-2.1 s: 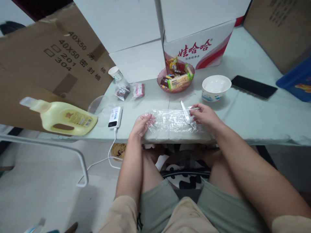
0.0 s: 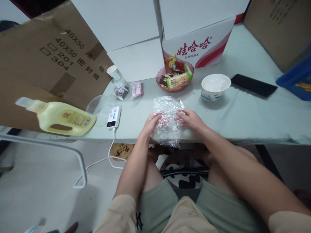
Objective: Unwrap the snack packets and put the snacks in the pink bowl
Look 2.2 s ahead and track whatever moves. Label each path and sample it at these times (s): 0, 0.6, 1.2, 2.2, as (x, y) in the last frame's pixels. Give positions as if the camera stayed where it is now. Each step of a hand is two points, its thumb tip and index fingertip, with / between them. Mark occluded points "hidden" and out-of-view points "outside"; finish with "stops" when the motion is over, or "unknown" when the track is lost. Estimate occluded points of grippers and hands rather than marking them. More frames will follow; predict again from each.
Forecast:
left hand: (163, 116)/(164, 114) (161, 121)/(162, 119) (161, 115)/(159, 117) (157, 113)/(158, 115)
right hand: (176, 113)/(176, 114) (175, 116)/(173, 108) (182, 116)/(177, 112) (181, 118)/(180, 115)

